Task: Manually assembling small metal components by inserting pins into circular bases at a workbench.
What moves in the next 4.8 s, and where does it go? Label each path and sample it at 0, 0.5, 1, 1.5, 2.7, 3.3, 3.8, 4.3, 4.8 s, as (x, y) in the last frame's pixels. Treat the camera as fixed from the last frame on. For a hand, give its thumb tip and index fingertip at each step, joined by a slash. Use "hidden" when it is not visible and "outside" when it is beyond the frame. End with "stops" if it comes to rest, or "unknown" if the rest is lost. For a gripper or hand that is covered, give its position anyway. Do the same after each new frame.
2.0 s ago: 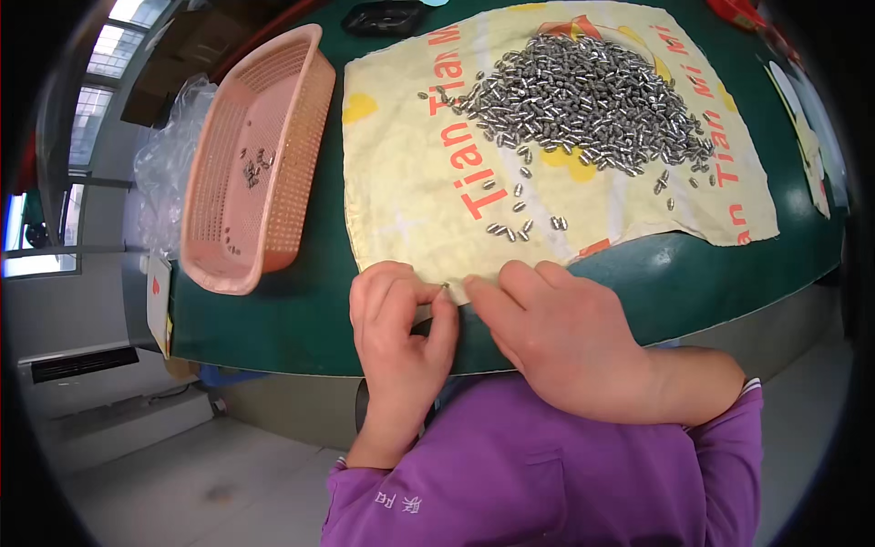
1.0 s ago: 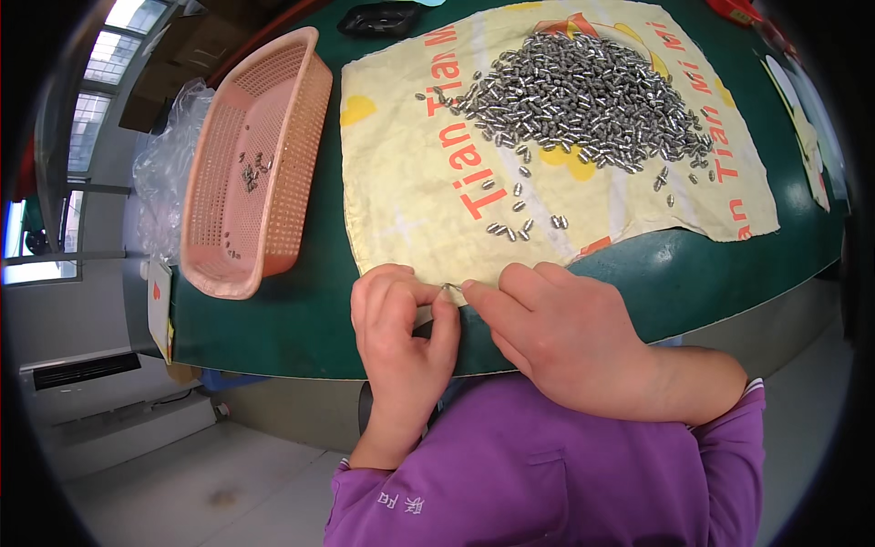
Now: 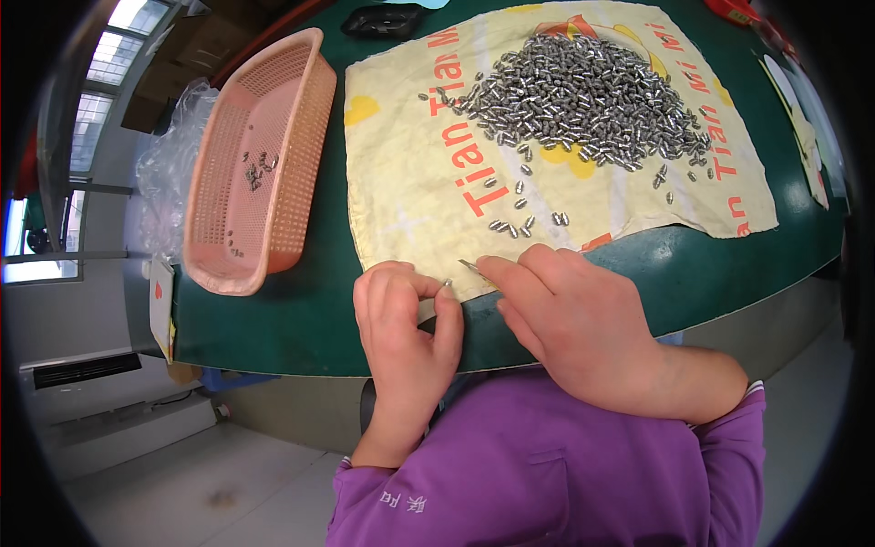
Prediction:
yellow utility knife: (472, 267) (535, 302) (501, 323) hidden (522, 340) (517, 346) (514, 346) (509, 344) (500, 341)
small metal cylinder: (446, 283) (447, 290) (454, 318) stops
left hand: (443, 294)/(433, 293) (442, 297)/(431, 291) (450, 327)/(443, 323) (450, 328)/(441, 327) (448, 331)/(441, 334) stops
right hand: (525, 315)/(508, 285) (531, 328)/(535, 286) (539, 350)/(506, 293) (516, 361)/(478, 320) (518, 344)/(494, 318) (512, 353)/(490, 330) (511, 354)/(499, 336) (509, 352)/(500, 335) (511, 351)/(484, 330)

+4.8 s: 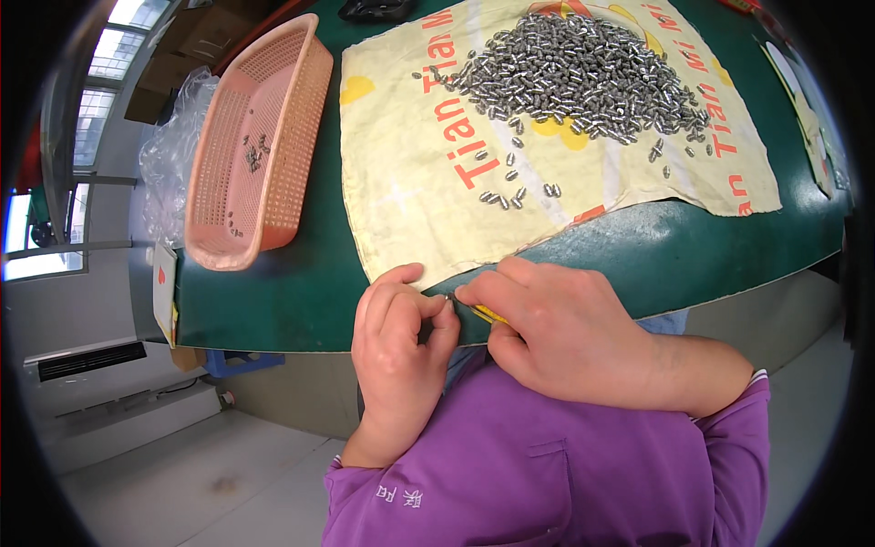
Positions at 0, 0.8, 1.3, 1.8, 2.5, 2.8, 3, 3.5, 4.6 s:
yellow utility knife: (492, 316) (485, 318) (503, 326) (526, 325) (739, 212) (784, 177) stops
left hand: (440, 304)/(432, 311) (441, 310)/(429, 313) (440, 312)/(431, 316) (434, 308)/(424, 310) (467, 204)/(472, 177) (479, 218)/(493, 192) (491, 228)/(497, 197) (497, 219)/(499, 197) (502, 224)/(498, 195)
right hand: (504, 326)/(476, 303) (501, 330)/(477, 308) (502, 329)/(467, 306) (528, 333)/(504, 304) (786, 139)/(788, 114) (576, 200)/(567, 177) (554, 209)/(541, 182) (547, 216)/(540, 195) (547, 213)/(559, 200)

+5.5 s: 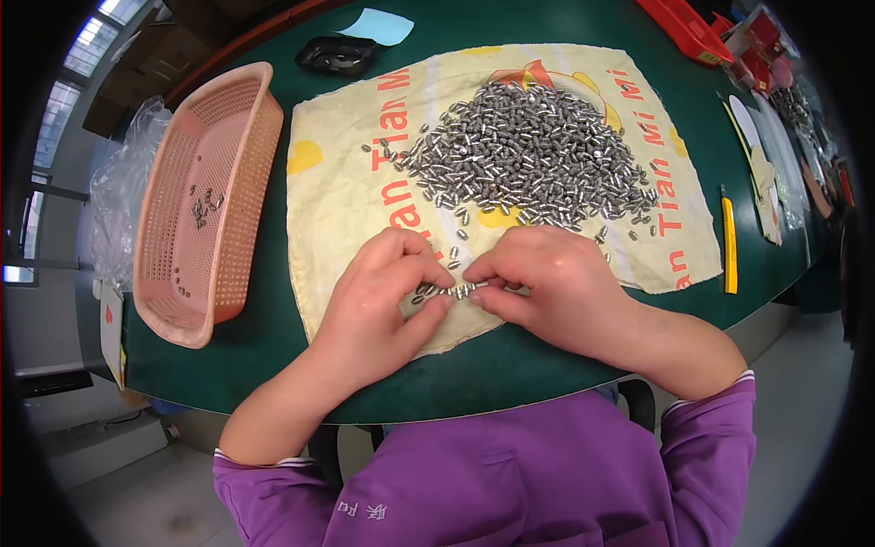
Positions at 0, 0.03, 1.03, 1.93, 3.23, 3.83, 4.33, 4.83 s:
bunch of small metal cylinders: hidden hidden hidden hidden (430, 290) (447, 298) stops
left hand: (435, 303)/(442, 283) (436, 302)/(442, 283) (445, 305)/(444, 286) (449, 315)/(461, 283) (237, 212)/(233, 194) (432, 315)/(454, 258) (427, 314)/(446, 249) (430, 314)/(448, 249)
right hand: (483, 299)/(486, 282) (482, 299)/(484, 283) (478, 300)/(482, 288) (499, 285)/(486, 265) (491, 268)/(482, 256) (472, 305)/(465, 289) (470, 304)/(478, 288) (477, 306)/(480, 292)

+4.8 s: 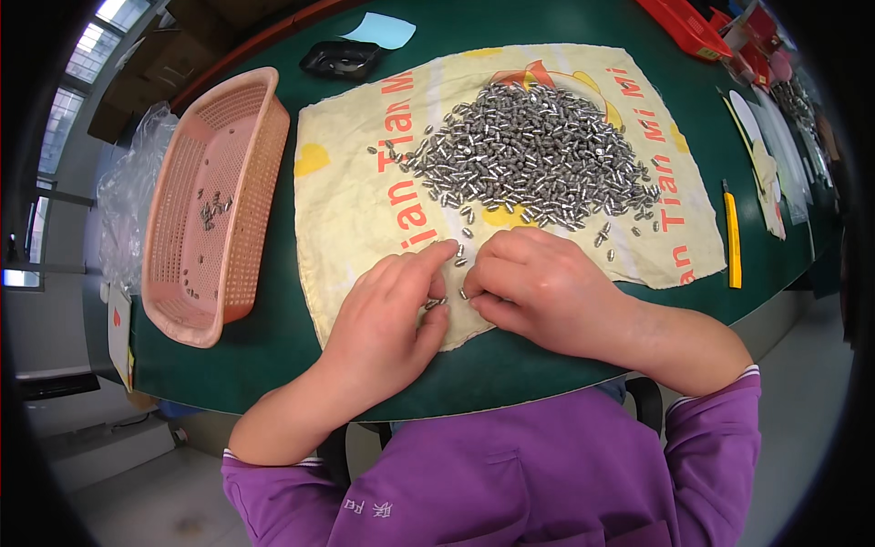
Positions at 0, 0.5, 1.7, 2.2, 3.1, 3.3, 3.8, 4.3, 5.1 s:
left hand: (437, 312)/(453, 248) (443, 316)/(447, 240) (432, 320)/(417, 296) (429, 322)/(429, 277) (437, 312)/(438, 240) (440, 315)/(444, 243) (440, 324)/(448, 252) (442, 324)/(458, 274) (418, 319)/(428, 309)
right hand: (482, 303)/(485, 289) (507, 284)/(496, 272) (489, 296)/(486, 287) (484, 303)/(487, 295) (469, 306)/(472, 293) (470, 313)/(470, 300) (475, 318)/(473, 298) (489, 288)/(482, 269) (524, 209)/(510, 194)

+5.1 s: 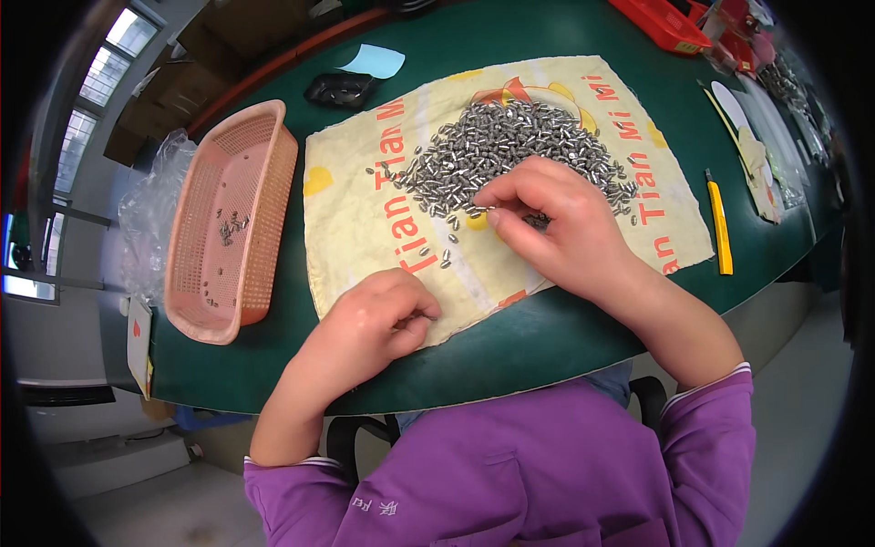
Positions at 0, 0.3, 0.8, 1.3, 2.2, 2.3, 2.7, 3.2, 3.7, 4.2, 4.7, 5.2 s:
small metal cylinder: hidden hidden hidden hidden (459, 278) (461, 278) (477, 278) (466, 283) (464, 284) (462, 287) stops
left hand: (413, 317)/(422, 308) (217, 228)/(211, 213) (448, 272)/(448, 207) (444, 289)/(441, 223) (429, 293)/(444, 230) (431, 294)/(445, 231) (436, 298)/(444, 232) (441, 298)/(447, 234) (444, 302)/(450, 237) (435, 304)/(443, 237) (426, 305)/(428, 275) (440, 304)/(436, 285)
right hand: (502, 213)/(487, 201) (504, 209)/(492, 193) (488, 233)/(480, 213) (483, 269)/(471, 251) (474, 282)/(473, 271) (474, 283)/(477, 271) (490, 283)/(487, 271) (485, 289)/(483, 274) (483, 293)/(478, 276) (485, 292)/(487, 283) (480, 296)/(480, 288) (486, 290)/(483, 282)

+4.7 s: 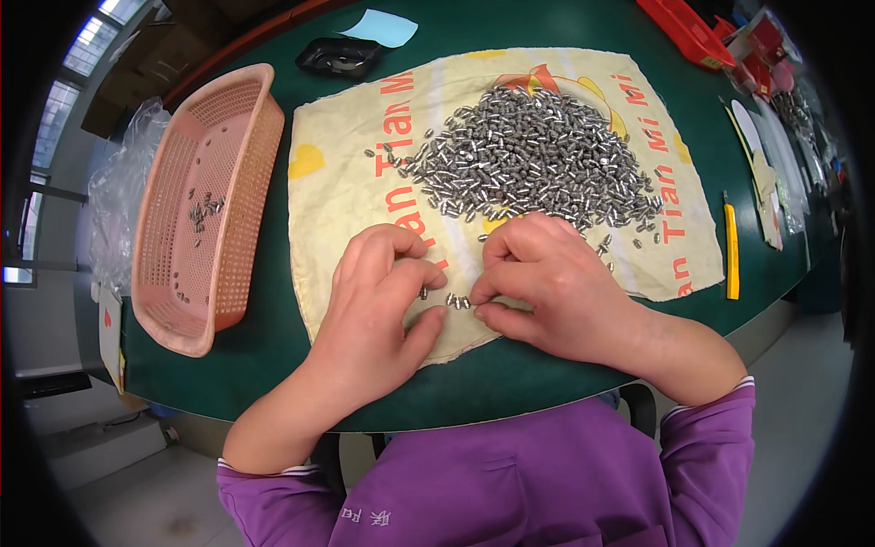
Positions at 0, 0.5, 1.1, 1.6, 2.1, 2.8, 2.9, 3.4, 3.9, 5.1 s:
yellow utility knife: (731, 248) (731, 248) (731, 248) (731, 248) (731, 248) (745, 193) (695, 175) (487, 261) (481, 275) (484, 275)
small metal cylinder: (451, 299) (456, 302) (462, 302) (459, 304) (456, 299) (443, 256) (434, 260) (439, 264) (447, 275) (443, 275)
left hand: (428, 313)/(435, 282) (444, 313)/(442, 293) (448, 319)/(449, 292) (451, 320)/(453, 291) (448, 308)/(447, 289) (435, 267)/(431, 239) (430, 269)/(426, 244) (432, 274)/(423, 237) (440, 282)/(421, 230) (436, 281)/(421, 231)
right hand: (492, 308)/(493, 301) (498, 300)/(498, 294) (502, 299)/(504, 291) (497, 303)/(501, 294) (499, 291)/(503, 281) (737, 204)/(734, 182) (702, 195)/(683, 162) (496, 268)/(456, 244) (494, 283)/(445, 263) (499, 283)/(443, 260)

